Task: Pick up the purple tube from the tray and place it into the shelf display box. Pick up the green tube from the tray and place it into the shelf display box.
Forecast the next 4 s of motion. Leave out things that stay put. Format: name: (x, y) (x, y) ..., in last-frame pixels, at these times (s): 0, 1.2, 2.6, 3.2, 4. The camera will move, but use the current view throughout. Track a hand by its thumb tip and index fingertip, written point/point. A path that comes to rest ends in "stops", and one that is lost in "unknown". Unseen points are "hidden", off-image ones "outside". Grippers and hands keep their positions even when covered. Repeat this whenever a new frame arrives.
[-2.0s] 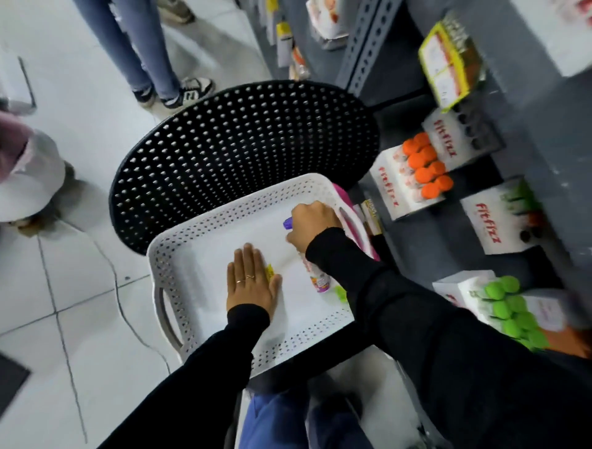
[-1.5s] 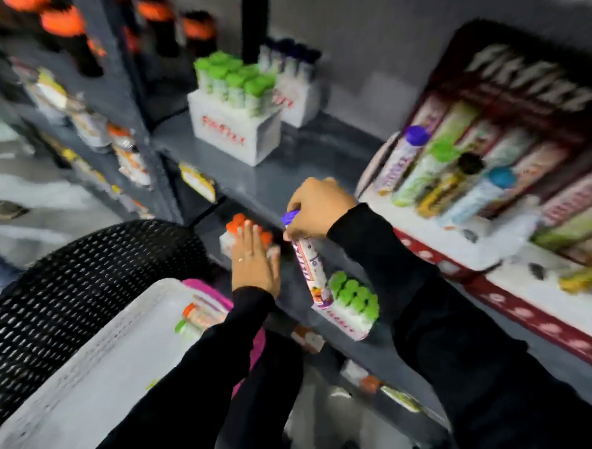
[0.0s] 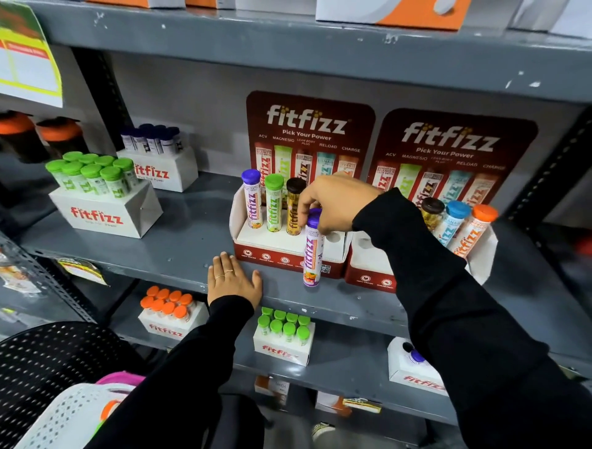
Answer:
purple-capped tube: (313, 248) (378, 215) hidden hidden hidden
green-capped tube: (88, 442) (88, 442) (88, 442) (113, 396) (148, 331)
left hand: (255, 268)/(228, 253) (254, 268)/(228, 253) (179, 365)/(160, 357) outside (137, 369)/(117, 369)
right hand: (319, 225)/(300, 224) (386, 186)/(381, 172) (147, 315)/(135, 314) (98, 445)/(98, 432) (150, 317)/(144, 308)

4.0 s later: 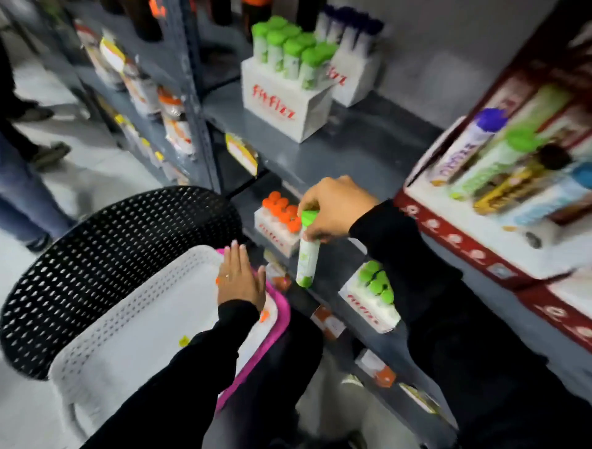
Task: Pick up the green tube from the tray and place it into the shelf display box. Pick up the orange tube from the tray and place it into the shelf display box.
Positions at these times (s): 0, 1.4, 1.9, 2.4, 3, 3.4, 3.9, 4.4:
green-capped tube: (308, 250) outside outside outside stops
orange-capped tube: (245, 299) (245, 299) (245, 299) (245, 299) (245, 299) (244, 299) (242, 298) (394, 243)
left hand: (262, 267)/(242, 255) (413, 239)/(380, 203) (415, 239)/(380, 203) (412, 239)/(380, 205) (226, 323)/(202, 317) (204, 355)/(181, 337) (208, 351)/(185, 333) (336, 249)/(315, 230)
right hand: (310, 235)/(303, 223) outside outside outside (247, 268)/(254, 264) (220, 286)/(218, 271) (241, 288)/(246, 287) (386, 225)/(382, 222)

